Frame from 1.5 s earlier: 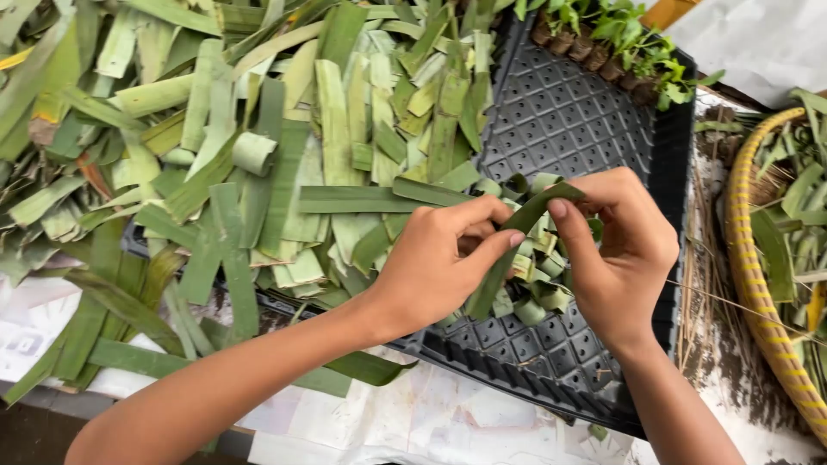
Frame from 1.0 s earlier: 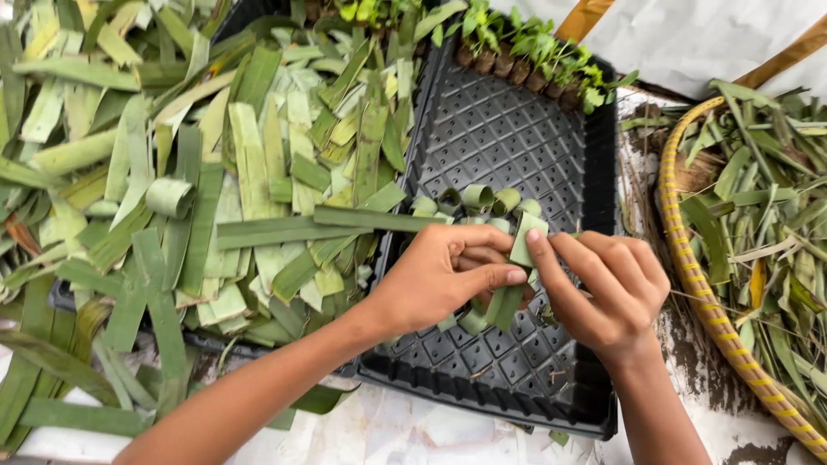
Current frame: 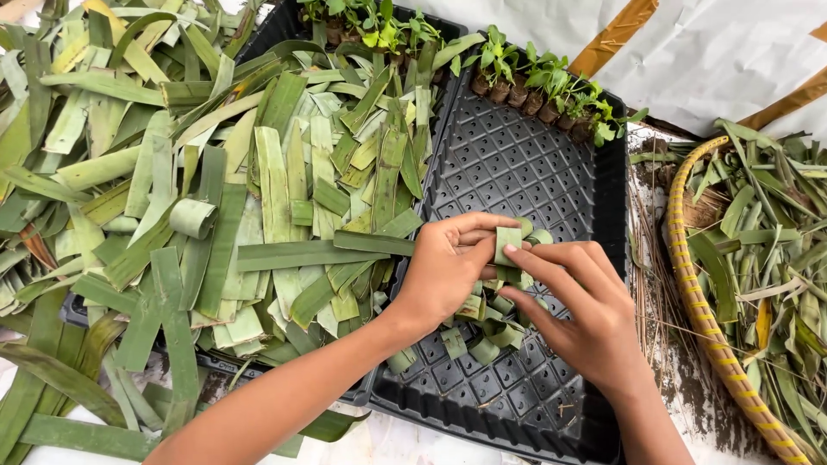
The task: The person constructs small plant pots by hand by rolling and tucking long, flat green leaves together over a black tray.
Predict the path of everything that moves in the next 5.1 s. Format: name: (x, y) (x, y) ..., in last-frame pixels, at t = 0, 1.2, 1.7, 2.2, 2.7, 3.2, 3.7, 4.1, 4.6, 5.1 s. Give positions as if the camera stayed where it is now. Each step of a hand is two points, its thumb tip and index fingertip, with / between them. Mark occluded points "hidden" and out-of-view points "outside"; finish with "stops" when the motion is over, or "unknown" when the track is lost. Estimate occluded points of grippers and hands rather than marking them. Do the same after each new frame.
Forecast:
green leaf strip rolled into a ring: (509, 247) (541, 270) (528, 252) (517, 247) (514, 240) (519, 242) (525, 246) (527, 251) (516, 263) (520, 254)
thin wooden stick: (678, 329) (683, 329) (696, 329) (690, 355) (663, 331) (663, 337) (670, 331) (685, 331) (674, 337) (673, 336)
left hand: (498, 238)/(523, 228) (530, 276)/(544, 275) (515, 263)/(522, 255) (505, 247)/(514, 241) (507, 246)/(512, 243) (514, 262)/(514, 255) (517, 259)/(523, 255) (512, 248)/(529, 252) (506, 255)/(521, 259) (513, 264)/(524, 264)
right hand: (502, 291)/(512, 250) (542, 278)/(547, 294) (544, 297)/(544, 298) (556, 283)/(545, 277) (536, 259)/(518, 263) (532, 264)/(525, 279) (540, 266)/(534, 275) (548, 260)/(535, 275) (530, 264)/(522, 288) (530, 260)/(525, 282)

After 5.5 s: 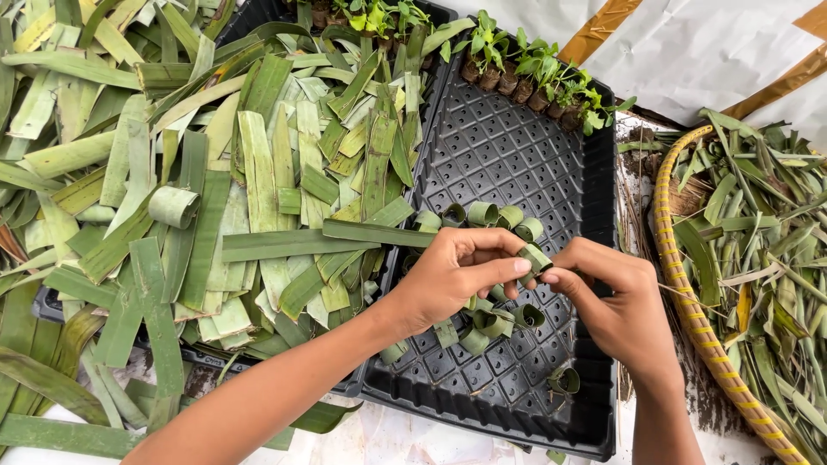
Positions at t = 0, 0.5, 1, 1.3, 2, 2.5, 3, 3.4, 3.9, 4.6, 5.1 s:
green leaf strip rolled into a ring: (534, 261) (510, 233) (514, 252) (525, 278) (471, 258) hidden hidden hidden hidden hidden hidden
long dark green leaf strip: (293, 244) (293, 244) (293, 244) (293, 244) (293, 244) (293, 244) (293, 244) (281, 236) (317, 155) (529, 269) (537, 240)
thin wooden stick: (678, 293) (686, 319) (671, 293) (677, 297) (654, 300) (564, 297) (529, 290) (515, 288) (530, 297) (707, 302) (690, 296)
left hand: (529, 268)/(534, 267) (504, 240)/(507, 230) (500, 254)/(505, 231) (510, 275)/(522, 254) (435, 254)/(459, 246) (284, 255)/(284, 219) (278, 213)/(253, 189) (268, 197)/(252, 155) (283, 185)/(280, 144) (525, 266)/(522, 275) (522, 241)/(542, 244)
right hand: (542, 274)/(541, 285) (557, 251)/(549, 263) (551, 270)/(546, 272) (536, 294)/(525, 261) (514, 255)/(511, 242) (360, 244)/(353, 219) (318, 231)/(307, 224) (307, 225)/(308, 224) (327, 185)/(328, 168) (575, 240)/(571, 246) (570, 252)/(547, 242)

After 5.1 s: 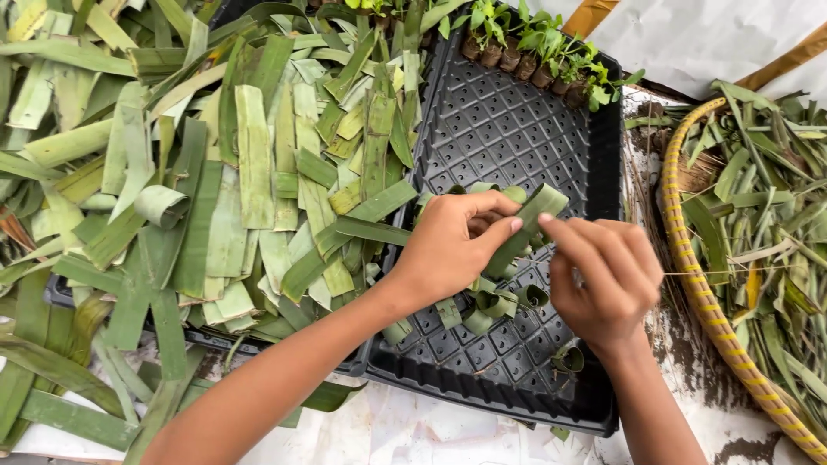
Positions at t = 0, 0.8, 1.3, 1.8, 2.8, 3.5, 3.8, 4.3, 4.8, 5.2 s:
long dark green leaf strip: (530, 220) (525, 218) (523, 215) (538, 217) (518, 221) (512, 214) (519, 221) (529, 221) (528, 224) (534, 237)
thin wooden stick: (685, 273) (673, 274) (664, 267) (678, 257) (677, 298) (679, 301) (666, 297) (674, 312) (686, 328) (682, 329)
left hand: (515, 221)/(535, 224) (512, 213)/(528, 202) (510, 216)/(527, 199) (536, 240)/(533, 224) (509, 229)/(511, 224) (501, 224)/(503, 219) (509, 227)/(510, 224) (520, 240)/(520, 227) (518, 239)/(516, 230) (523, 252)/(524, 245)
right hand: (564, 231)/(541, 221) (528, 236)/(524, 222) (535, 231)/(545, 232) (544, 233)/(541, 233) (532, 262)/(531, 269) (547, 245)/(541, 252) (531, 241)/(519, 249) (543, 248)/(538, 243) (541, 253)/(534, 246) (534, 255)/(531, 266)

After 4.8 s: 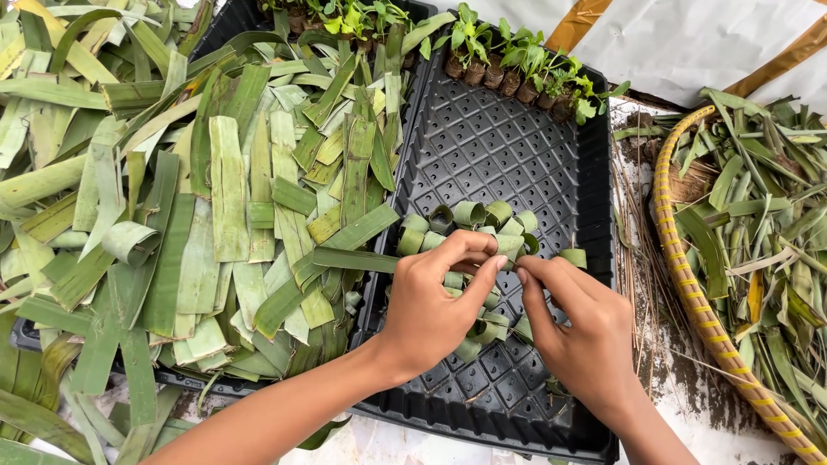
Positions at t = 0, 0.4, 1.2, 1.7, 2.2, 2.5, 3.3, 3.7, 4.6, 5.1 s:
long dark green leaf strip: (509, 247) (516, 260) (508, 263) (512, 250) (505, 250) (507, 257) (486, 256) (489, 261) (509, 286) hidden
thin wooden stick: (678, 354) (675, 354) (668, 355) hidden hidden hidden (674, 316) (673, 297) (688, 285) (614, 301)
left hand: (499, 263)/(498, 253) (505, 275)/(506, 269) (503, 260)/(507, 263) (505, 264)/(508, 259) (503, 259)/(500, 264) (503, 266)/(504, 271) (482, 267)/(485, 250) (482, 268)/(487, 261) (457, 282)/(492, 291) (277, 251)/(312, 226)
right hand: (525, 275)/(518, 268) (518, 277)/(516, 289) (527, 277)/(520, 278) (522, 265)/(521, 274) (521, 273)/(517, 282) (522, 278)/(525, 288) (555, 250)/(541, 246) (550, 307)/(524, 298) (533, 275)/(531, 264) (413, 260)/(410, 240)

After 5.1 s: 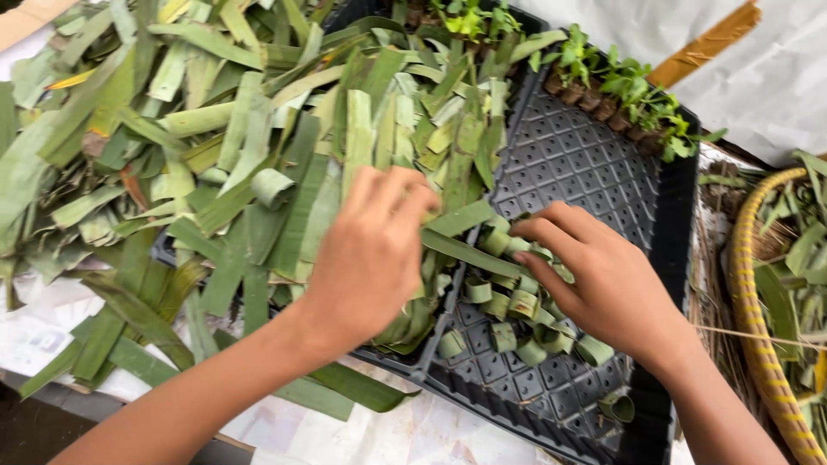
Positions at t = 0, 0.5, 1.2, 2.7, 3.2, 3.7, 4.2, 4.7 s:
pale green leaf strip: hidden hidden hidden (630, 307) (645, 284) (613, 267) stops
thin wooden stick: (730, 332) (646, 309) (678, 324) (826, 357) (825, 348) (798, 340) (793, 341) (783, 339)
left hand: (402, 223)/(438, 207) (318, 220)/(338, 194) (363, 195)/(367, 160) (609, 309)/(624, 305) (607, 277)/(630, 272) (593, 261)/(612, 258) (595, 262)/(611, 259) (589, 265)/(612, 264)
right hand: (519, 257)/(516, 239) (390, 213)/(387, 158) (391, 160)/(395, 159) (648, 305)/(630, 313) (656, 277)/(665, 259) (614, 276)/(618, 259) (608, 275)/(609, 256) (608, 283)/(625, 285)

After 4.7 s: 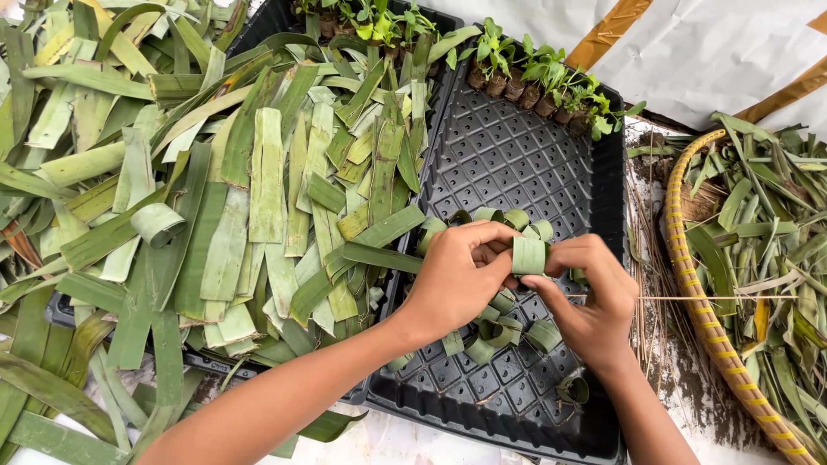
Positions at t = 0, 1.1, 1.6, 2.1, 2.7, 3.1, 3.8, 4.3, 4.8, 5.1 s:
pale green leaf strip: (529, 256) (551, 250) (550, 250) (535, 241) (528, 235) (527, 232) (536, 236) (537, 241) (534, 239) (545, 245)
thin wooden stick: (685, 297) (686, 297) (688, 296) (687, 295) (624, 201) (640, 236) (681, 331) (694, 343) (680, 349) (685, 352)
left hand: (509, 251)/(530, 247) (525, 253)/(547, 250) (526, 255)/(545, 250) (518, 246)/(532, 242) (508, 239)/(521, 232) (515, 238)/(525, 228) (529, 248)/(534, 237) (525, 252)/(528, 241) (527, 245)/(531, 238) (532, 257)/(531, 248)
right hand: (525, 267)/(543, 266) (543, 257)/(551, 274) (545, 257)/(549, 272) (532, 266)/(539, 264) (546, 290)/(542, 278) (548, 267)/(543, 276) (555, 266)/(547, 258) (556, 269)/(547, 261) stops

